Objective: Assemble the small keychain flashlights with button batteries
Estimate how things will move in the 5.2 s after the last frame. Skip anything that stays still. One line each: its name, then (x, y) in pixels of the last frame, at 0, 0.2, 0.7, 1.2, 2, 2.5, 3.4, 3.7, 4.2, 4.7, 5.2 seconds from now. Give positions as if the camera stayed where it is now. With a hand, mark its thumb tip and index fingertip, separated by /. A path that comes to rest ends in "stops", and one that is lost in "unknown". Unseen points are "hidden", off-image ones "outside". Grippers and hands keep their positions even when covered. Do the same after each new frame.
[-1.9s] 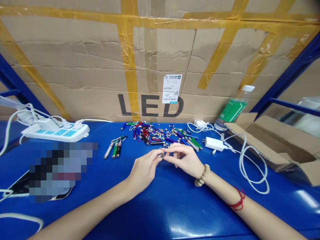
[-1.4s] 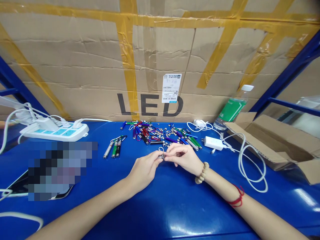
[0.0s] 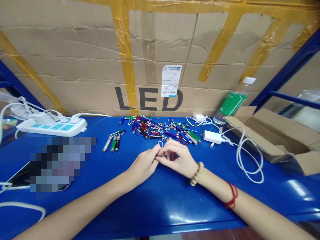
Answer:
small flashlight end cap: hidden hidden (163, 152) (164, 150) (161, 149) (163, 143) (163, 150) (165, 155) (164, 156) (164, 155) (162, 152)
left hand: (158, 157)/(161, 159) (158, 157)/(162, 157) (160, 155)/(164, 155) (162, 153)/(165, 152) (160, 155)/(163, 148) (159, 152)/(159, 150) (159, 152)/(163, 150) (161, 155)/(162, 159) (160, 157)/(162, 159) (160, 157)/(160, 159) (162, 157)/(167, 152)
right hand: (158, 158)/(158, 156) (160, 157)/(155, 154) (162, 155)/(161, 153) (164, 146)/(165, 145) (160, 149)/(158, 146) (165, 145)/(163, 141) (164, 152)/(161, 151) (165, 156)/(163, 156) (164, 157)/(164, 159) (162, 157)/(166, 159) (161, 153)/(170, 158)

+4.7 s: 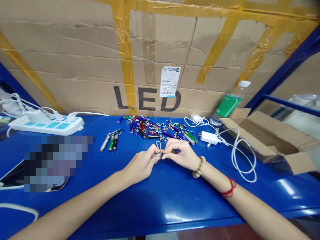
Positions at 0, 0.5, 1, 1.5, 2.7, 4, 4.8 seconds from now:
silver flashlight body: (158, 155) (157, 154) (157, 152) (157, 149) (158, 157) (158, 153) (160, 158)
small flashlight end cap: (162, 155) (160, 152) (160, 149) (160, 147) (162, 157) hidden hidden
left hand: (158, 157)/(158, 158) (160, 156)/(165, 151) (159, 154)/(165, 150) (157, 152)/(161, 146) (158, 159)/(159, 159) (157, 153)/(163, 149) (161, 159)/(166, 158)
right hand: (160, 157)/(164, 159) (159, 153)/(167, 157) (160, 149)/(167, 156) (160, 151)/(163, 150) (163, 157)/(163, 161) (158, 151)/(165, 157) (160, 153)/(170, 162)

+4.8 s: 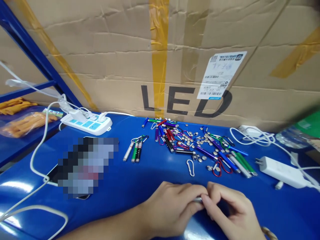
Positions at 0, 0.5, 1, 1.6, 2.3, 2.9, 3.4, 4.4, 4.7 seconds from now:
silver flashlight body: (198, 199) (191, 186) (192, 185) (190, 180) (192, 178) (199, 189) (194, 181) (198, 193) (199, 191)
small flashlight end cap: hidden (198, 184) (200, 186) (197, 180) (210, 179) (207, 191) (201, 183) (203, 192) (204, 190)
left hand: (200, 202)/(208, 202) (193, 190)/(202, 184) (194, 189)/(203, 184) (193, 185)/(195, 191) (190, 174)/(195, 183) (198, 189)/(204, 187) (192, 180)/(204, 181) (197, 192)/(199, 190) (198, 193)/(200, 189)
right hand: (199, 193)/(218, 216) (199, 189)/(197, 182) (201, 192)/(208, 199) (199, 186)/(200, 184) (213, 175)/(208, 181) (208, 186)/(209, 193) (201, 189)/(197, 179) (200, 193)/(213, 204) (200, 188)/(215, 202)

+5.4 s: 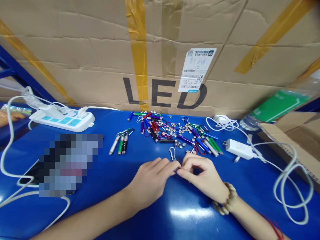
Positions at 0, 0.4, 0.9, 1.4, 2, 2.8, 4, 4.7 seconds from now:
silver flashlight body: (175, 170) (171, 165) (173, 168) (174, 174) (176, 177) (174, 172) (174, 170) (176, 174)
small flashlight end cap: (178, 169) (175, 164) (177, 167) (178, 175) (180, 178) (178, 172) (178, 170) (179, 174)
left hand: (172, 170)/(178, 168) (168, 165)/(175, 162) (169, 168)/(176, 168) (171, 175)/(176, 177) (177, 178)/(179, 181) (177, 174)/(179, 172) (171, 171)/(175, 180) (173, 174)/(180, 173)
right hand: (176, 169)/(186, 178) (179, 169)/(175, 161) (178, 171)/(176, 167) (178, 174)/(179, 181) (177, 181)/(186, 186) (176, 173)/(188, 178) (181, 170)/(179, 178) (177, 175)/(187, 181)

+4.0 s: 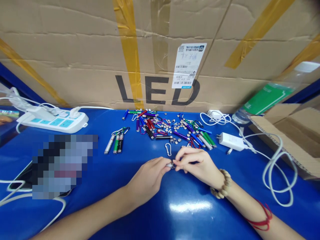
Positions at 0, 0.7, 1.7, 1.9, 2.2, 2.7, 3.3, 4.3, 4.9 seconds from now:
silver flashlight body: (170, 165) (172, 169) (169, 165) (167, 164) (167, 163) (167, 163) (164, 161) (170, 169) (171, 170)
small flashlight end cap: (174, 165) (174, 168) (172, 164) (171, 163) (172, 161) (171, 161) (170, 143) hidden hidden
left hand: (167, 166)/(171, 175) (169, 169)/(175, 167) (167, 166)/(174, 164) (166, 165)/(172, 163) (166, 165)/(174, 160) (166, 166)/(174, 161) (165, 164)/(170, 150) (168, 173)/(176, 163) (168, 174)/(175, 163)
right hand: (176, 165)/(174, 172) (172, 170)/(182, 175) (172, 164)/(179, 170) (173, 161)/(176, 167) (173, 164)/(169, 159) (172, 163)/(172, 164) (174, 147)/(175, 146) (148, 105)/(152, 108) (144, 108)/(149, 112)

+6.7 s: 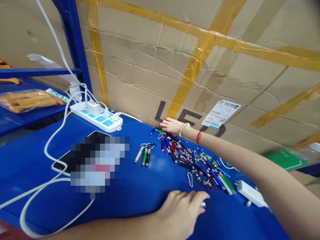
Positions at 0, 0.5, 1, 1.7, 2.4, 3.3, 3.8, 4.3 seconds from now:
silver flashlight body: (203, 204) (202, 204) (202, 203) (202, 201) (201, 201) (201, 202) (199, 190) (197, 193)
small flashlight end cap: hidden hidden hidden hidden hidden (170, 138) (180, 140) (212, 180)
left hand: (199, 210)/(208, 200) (198, 209)/(207, 200) (198, 210)/(206, 200) (197, 206)/(206, 198) (198, 207)/(207, 199) (196, 205)/(208, 198) (197, 192)/(204, 188) (197, 193)/(200, 193)
right hand: (168, 132)/(163, 130) (170, 132)/(164, 130) (170, 133)/(164, 130) (166, 131)/(164, 131) (169, 139)/(163, 130) (169, 139)/(169, 139) (178, 142)/(178, 140) (215, 182)/(213, 176)

